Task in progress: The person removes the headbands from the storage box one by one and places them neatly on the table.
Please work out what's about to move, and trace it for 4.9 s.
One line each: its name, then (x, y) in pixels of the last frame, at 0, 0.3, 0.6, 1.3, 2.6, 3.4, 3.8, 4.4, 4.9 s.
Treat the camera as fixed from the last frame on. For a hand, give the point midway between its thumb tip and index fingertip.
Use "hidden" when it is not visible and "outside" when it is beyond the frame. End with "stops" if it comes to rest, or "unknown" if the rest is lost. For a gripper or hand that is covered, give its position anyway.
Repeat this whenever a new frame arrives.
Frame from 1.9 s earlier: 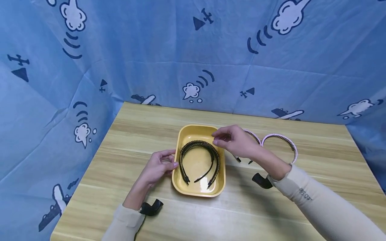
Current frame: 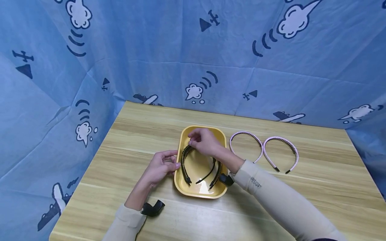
brown toothed headband: (197, 146) (197, 146) (196, 145) (196, 144) (197, 142) (198, 139) (199, 138) (200, 137) (210, 135)
right hand: (195, 140) (195, 141) (195, 143) (194, 146) (194, 145) (194, 144) (194, 143) (194, 142) (203, 142)

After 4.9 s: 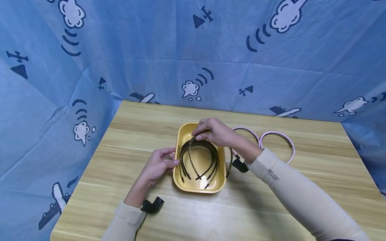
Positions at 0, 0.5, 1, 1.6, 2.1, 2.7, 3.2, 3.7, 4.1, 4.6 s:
brown toothed headband: (207, 131) (222, 129) (234, 129) (249, 129) (260, 129) (275, 130) (286, 131) (294, 131) (301, 131) (306, 132)
right hand: (200, 138) (215, 135) (226, 134) (241, 134) (252, 133) (268, 135) (278, 135) (286, 135) (292, 135) (297, 137)

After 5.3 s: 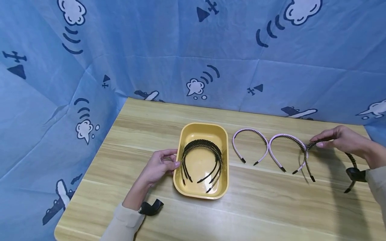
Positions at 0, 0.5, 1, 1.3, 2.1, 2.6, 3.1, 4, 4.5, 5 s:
right hand: (319, 144) (323, 144) (321, 145) (320, 145) (319, 143) (319, 143) (318, 142) (318, 143) (318, 143) (325, 138)

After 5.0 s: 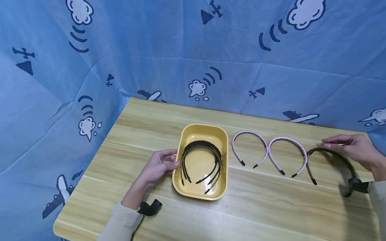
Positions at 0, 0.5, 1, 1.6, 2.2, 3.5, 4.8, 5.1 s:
right hand: (326, 143) (323, 139) (316, 140) (307, 138) (294, 138) (254, 141) (223, 139) (217, 138)

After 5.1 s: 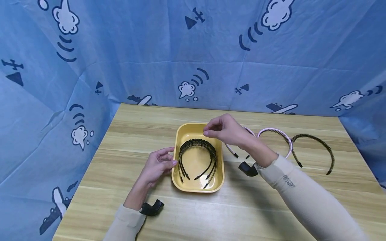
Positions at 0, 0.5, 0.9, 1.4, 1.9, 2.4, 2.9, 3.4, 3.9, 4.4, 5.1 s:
right hand: (211, 133) (196, 140) (187, 140) (185, 142) (187, 146) (188, 149) (189, 153) (188, 152) (187, 152) (187, 151) (187, 147)

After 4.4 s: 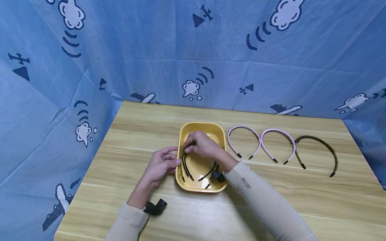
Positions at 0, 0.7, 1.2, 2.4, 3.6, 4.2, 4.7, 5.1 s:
brown toothed headband: (197, 144) (198, 138) (200, 135) (221, 135) (249, 150) (254, 157) (253, 161) (250, 162)
right hand: (190, 150) (191, 146) (194, 142) (212, 144) (238, 159) (241, 166) (241, 170) (238, 172)

